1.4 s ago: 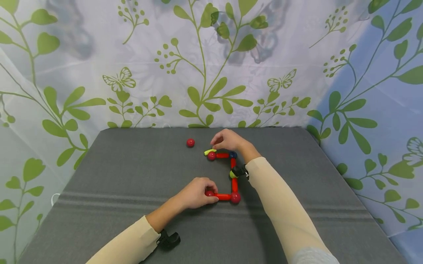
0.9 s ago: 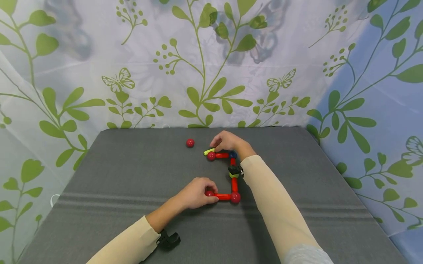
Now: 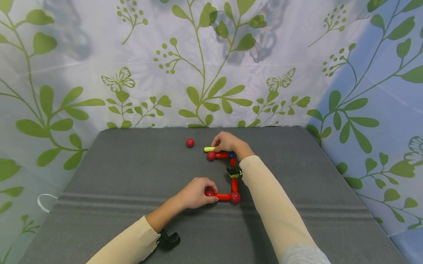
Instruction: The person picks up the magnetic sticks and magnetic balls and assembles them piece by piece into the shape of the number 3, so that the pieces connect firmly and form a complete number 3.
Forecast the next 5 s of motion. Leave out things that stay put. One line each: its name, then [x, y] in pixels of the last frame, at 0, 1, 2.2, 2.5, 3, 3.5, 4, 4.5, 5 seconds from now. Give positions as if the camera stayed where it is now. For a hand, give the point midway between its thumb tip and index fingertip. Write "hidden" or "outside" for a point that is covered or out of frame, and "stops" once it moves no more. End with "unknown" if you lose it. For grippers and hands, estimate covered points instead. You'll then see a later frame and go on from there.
yellow-green magnetic stick: [210, 149] [216, 151] [222, 169] stops
right hand: [216, 150] [221, 154] [227, 172] [227, 173] [227, 174] [228, 173] [225, 169] [223, 175] [224, 174]

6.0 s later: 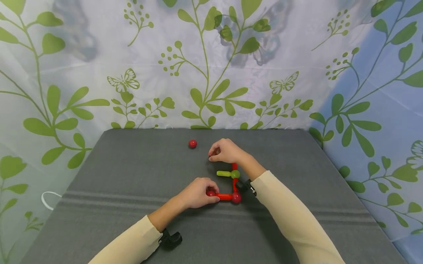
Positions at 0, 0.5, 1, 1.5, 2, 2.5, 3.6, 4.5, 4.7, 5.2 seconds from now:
red magnetic ball: [192, 144] [192, 144] [192, 144] [192, 144] [192, 144] [194, 143] [207, 162] [212, 171] stops
right hand: [212, 159] [201, 145] [196, 143] [196, 143] [195, 144] [196, 144] [209, 164] [216, 173] [216, 172] [221, 174]

